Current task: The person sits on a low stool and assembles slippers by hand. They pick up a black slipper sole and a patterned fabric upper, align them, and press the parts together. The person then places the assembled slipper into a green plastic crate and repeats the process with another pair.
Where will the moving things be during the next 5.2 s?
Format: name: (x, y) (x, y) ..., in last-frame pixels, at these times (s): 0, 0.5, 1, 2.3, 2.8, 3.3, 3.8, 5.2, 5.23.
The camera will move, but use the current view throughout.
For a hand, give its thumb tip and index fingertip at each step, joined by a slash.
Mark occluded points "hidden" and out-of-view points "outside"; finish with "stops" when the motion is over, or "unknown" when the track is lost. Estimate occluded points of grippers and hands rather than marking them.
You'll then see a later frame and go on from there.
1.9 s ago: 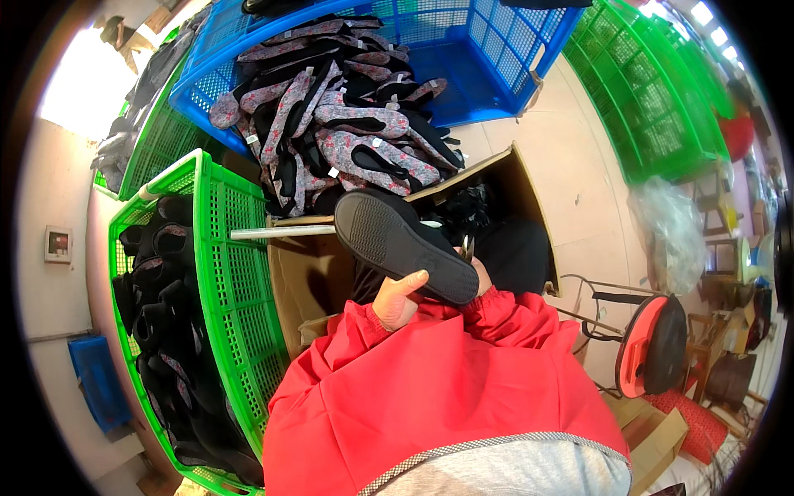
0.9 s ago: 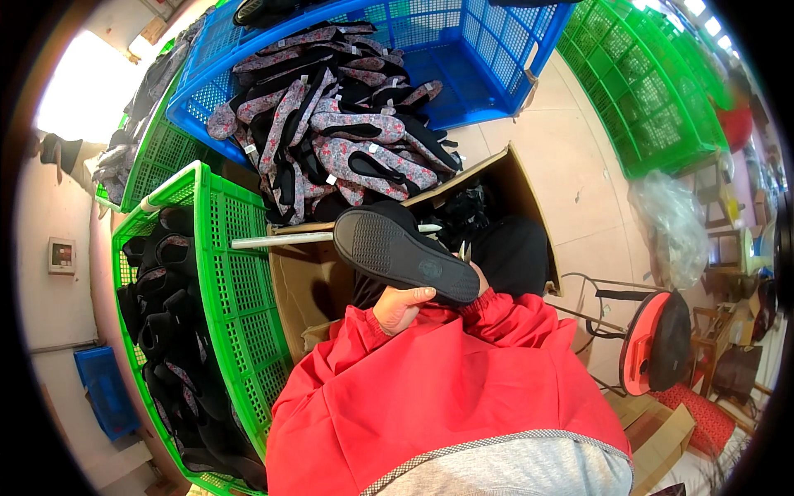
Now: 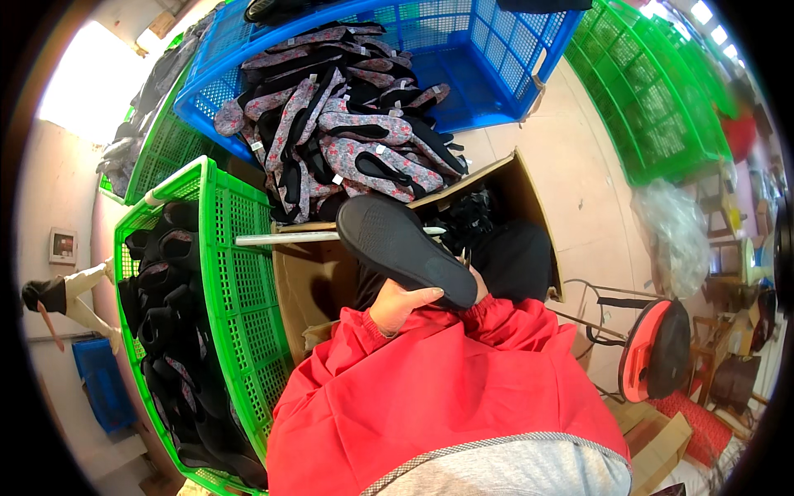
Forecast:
black slipper: (404, 252) (405, 264) (402, 290) (443, 269) (450, 262) (438, 253) (260, 211) hidden hidden
small scissors: (466, 258) (471, 257) (476, 256) hidden hidden hidden (487, 257) stops
left hand: (438, 293)/(446, 263) (382, 291)/(407, 271) (431, 294)/(438, 289) (411, 294)/(409, 269) (391, 260)/(398, 253) (384, 249)/(394, 244) (237, 264)/(248, 249) (299, 239)/(283, 228) (311, 233)/(299, 220)
right hand: (450, 259)/(438, 259) (480, 237)/(462, 234) (461, 259)/(446, 259) (488, 237)/(475, 241) (523, 227)/(499, 228) (511, 230)/(489, 233) (497, 236)/(487, 241) (478, 249)/(472, 250) (477, 249)/(471, 250)

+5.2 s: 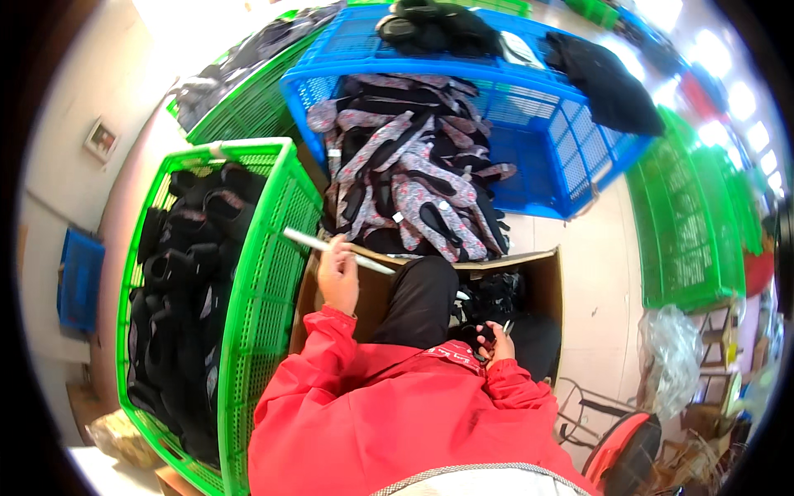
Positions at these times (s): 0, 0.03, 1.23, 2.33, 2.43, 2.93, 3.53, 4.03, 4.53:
floral-lined inside-out slipper: (428, 218) (428, 218) (423, 251) (396, 335) stops
small scissors: (499, 332) (498, 332) (480, 331) (476, 339) (477, 339) (480, 340) (474, 354) (458, 353) (458, 351)
left hand: (352, 255)/(342, 239) (364, 254)/(359, 239) (420, 272)/(426, 266) (447, 344)/(447, 336) (448, 341)/(449, 336) (441, 340)/(442, 343) stops
right hand: (498, 324)/(492, 324) (497, 324)/(491, 324) (483, 332)/(481, 326) (456, 345)/(461, 331) (456, 345)/(460, 331) (460, 346)/(463, 331) (490, 340)/(477, 343) (461, 352)/(460, 351) (460, 347)/(463, 349)

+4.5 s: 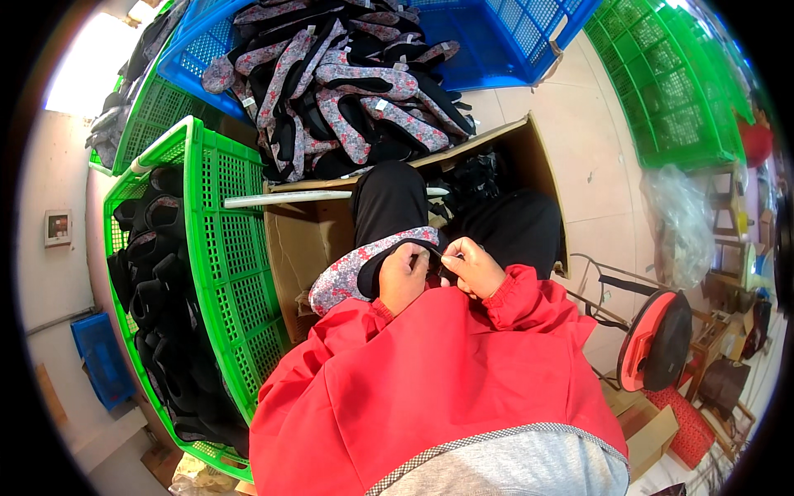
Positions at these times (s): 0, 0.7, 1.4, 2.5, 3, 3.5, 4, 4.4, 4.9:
small scissors: (444, 262) (444, 261) (443, 260) (452, 255) (444, 253) (441, 255) (442, 253) (454, 248) (460, 250)
left hand: (425, 255)/(424, 255) (424, 255)/(423, 253) (424, 255)/(425, 256) (409, 212)/(413, 208) (419, 248)/(415, 243) (423, 250)/(422, 250) (425, 249)/(424, 251) (431, 256)/(426, 252) (435, 254)/(428, 252)
right hand: (445, 258)/(449, 258) (447, 258)/(451, 260) (445, 256)/(449, 258) (465, 262)/(452, 252) (452, 253)/(445, 250) (447, 256)/(446, 254) (449, 254)/(449, 253) (455, 248)/(455, 248) (461, 245)/(462, 245)

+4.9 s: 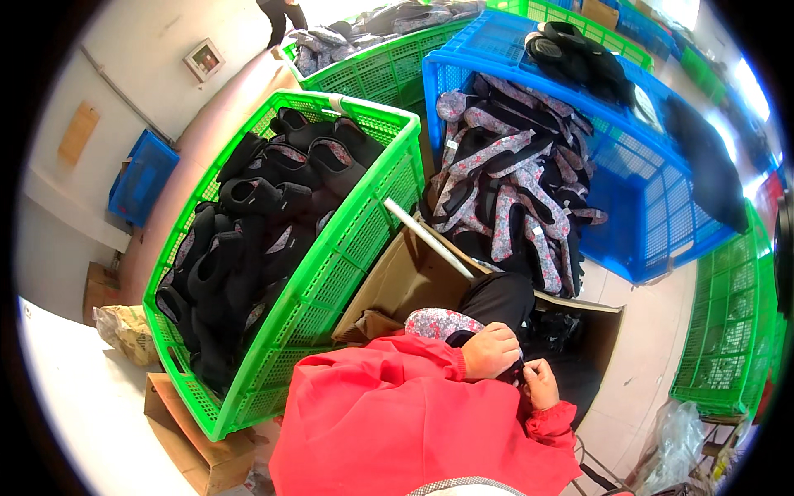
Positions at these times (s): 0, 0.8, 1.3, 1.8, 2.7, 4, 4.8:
floral-lined inside-out slipper: (462, 335) (482, 340) (486, 335) (487, 337) (477, 353) (483, 359) (484, 360)
left hand: (513, 361)/(512, 356) outside outside outside (514, 349)/(516, 347) (514, 358)/(515, 356) (514, 357)/(512, 358)
right hand: (526, 367)/(526, 368) (512, 370)/(521, 358) (511, 371)/(519, 358) (511, 370)/(521, 356) (518, 365)/(523, 362) (514, 359)/(527, 348) (522, 361)/(529, 356)

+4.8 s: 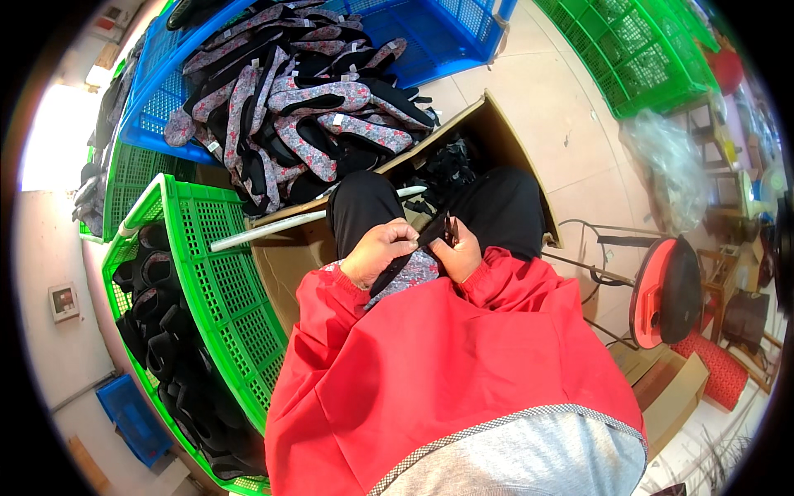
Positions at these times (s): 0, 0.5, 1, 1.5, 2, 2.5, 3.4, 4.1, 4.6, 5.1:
floral-lined inside-out slipper: (395, 275) (379, 274) (380, 274) (384, 272) (398, 265) (405, 267) (407, 267) (408, 267) (406, 266) (395, 270)
small scissors: (450, 231) (444, 231) (447, 231) (487, 200) (433, 240) (427, 229) (428, 230) (427, 230) (437, 234) (434, 242)
left hand: (414, 247)/(415, 248) (411, 248)/(417, 250) (412, 252)/(414, 261) (403, 235)/(408, 240) (407, 215)/(413, 223) (414, 219)/(416, 222) (418, 219)/(422, 222) (419, 219)/(421, 223) (407, 217)/(411, 208) (408, 249)/(419, 241)
right hand: (430, 239)/(431, 228) (426, 241)/(423, 237) (429, 249)/(430, 251) (502, 185)/(484, 186) (435, 239)/(431, 240) (430, 236)/(435, 238) (427, 236)/(436, 237) (428, 237)/(435, 238) (441, 233)/(438, 235) (440, 233)/(433, 232)

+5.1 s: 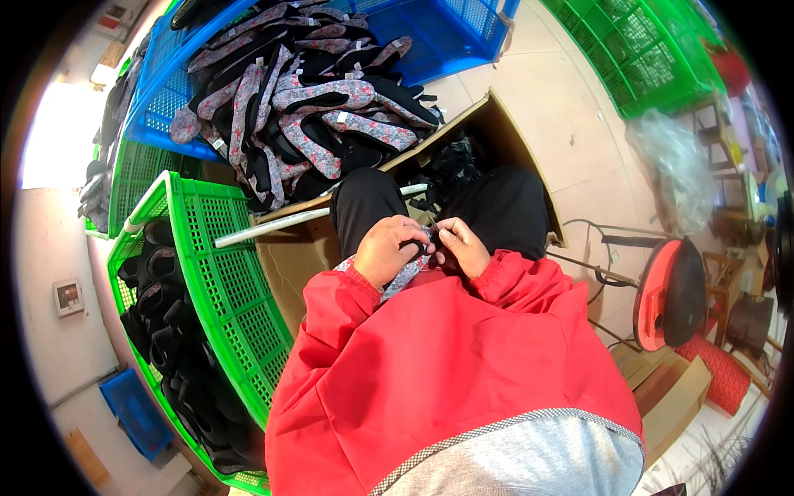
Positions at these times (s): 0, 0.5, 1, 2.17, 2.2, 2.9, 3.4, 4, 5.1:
floral-lined inside-out slipper: (397, 267) (391, 255) (392, 256) (385, 252) (384, 248) (398, 214) (433, 205) (416, 247) (430, 272)
small scissors: (437, 239) hidden hidden (463, 206) (463, 201) hidden hidden hidden (431, 218)
left hand: (410, 247)/(421, 238) (400, 232)/(402, 224) (401, 231)/(401, 223) (410, 224)/(413, 217) (409, 219)/(413, 212) (434, 181)/(432, 171) (419, 171)/(403, 144) (406, 212)/(406, 194) (402, 258)/(432, 259)
right hand: (442, 231)/(436, 229) (423, 247)/(425, 235) (420, 245)/(425, 234) (449, 214)/(447, 212) (452, 211)/(449, 207) (425, 181)/(435, 147) (446, 172)/(434, 141) (448, 208)/(435, 188) (424, 238)/(420, 242)

